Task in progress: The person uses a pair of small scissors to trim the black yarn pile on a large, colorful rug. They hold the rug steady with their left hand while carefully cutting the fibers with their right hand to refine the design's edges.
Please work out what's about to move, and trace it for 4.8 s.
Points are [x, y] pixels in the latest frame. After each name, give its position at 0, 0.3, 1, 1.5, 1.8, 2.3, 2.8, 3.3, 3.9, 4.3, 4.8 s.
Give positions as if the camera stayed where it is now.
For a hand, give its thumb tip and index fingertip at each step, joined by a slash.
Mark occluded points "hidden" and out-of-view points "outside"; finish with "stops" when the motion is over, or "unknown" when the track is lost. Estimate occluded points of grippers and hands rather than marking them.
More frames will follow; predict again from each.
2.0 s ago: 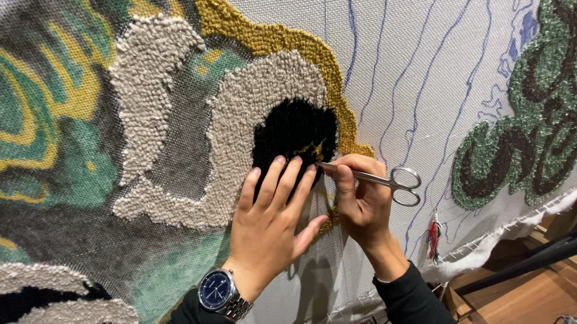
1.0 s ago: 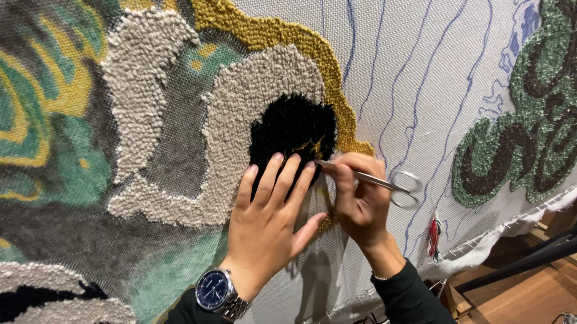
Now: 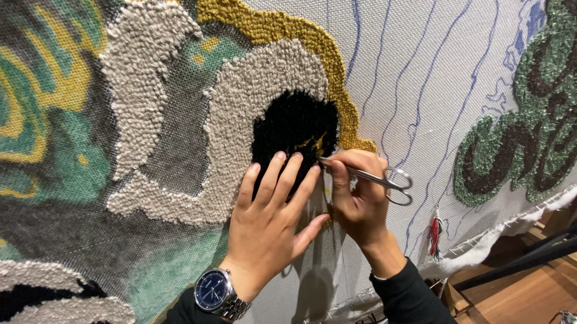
small silver scissors: [368, 176] [391, 177] [366, 176] [378, 174] [365, 175] [377, 173] [383, 176] [380, 175] [368, 176] [369, 177] [383, 180]
right hand: [333, 162]/[332, 162] [361, 167]/[357, 161] [332, 165]/[331, 162] [347, 163]/[343, 159] [332, 166]/[329, 163] [346, 163]/[343, 160] [351, 166]/[347, 160] [350, 165]/[344, 161] [335, 166]/[334, 164] [333, 166]/[334, 162] [352, 168]/[349, 163]

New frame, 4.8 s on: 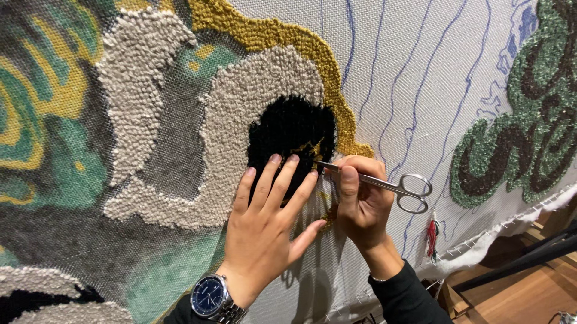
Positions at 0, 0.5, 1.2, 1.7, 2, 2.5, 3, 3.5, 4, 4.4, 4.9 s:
right hand: [346, 171]/[344, 165] [348, 169]/[343, 164] [350, 167]/[345, 163] [348, 165]/[343, 162] [341, 166]/[338, 165] [343, 165]/[338, 162] [335, 166]/[330, 165] [350, 166]/[343, 162] [343, 167]/[339, 162] [334, 165]/[330, 164] [347, 168]/[342, 165]

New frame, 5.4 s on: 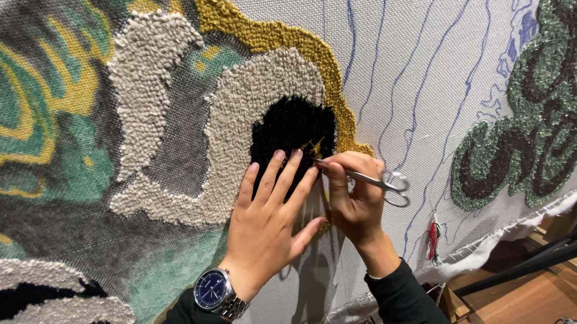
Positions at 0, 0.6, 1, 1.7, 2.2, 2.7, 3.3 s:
small silver scissors: [364, 177] [378, 181] [370, 177] [364, 176] [376, 181] [378, 181] [366, 176]
right hand: [332, 166]/[329, 164] [346, 168]/[341, 165] [334, 164]/[332, 163] [329, 164]/[328, 161] [347, 170]/[343, 165] [349, 169]/[342, 166] [331, 162]/[329, 161]

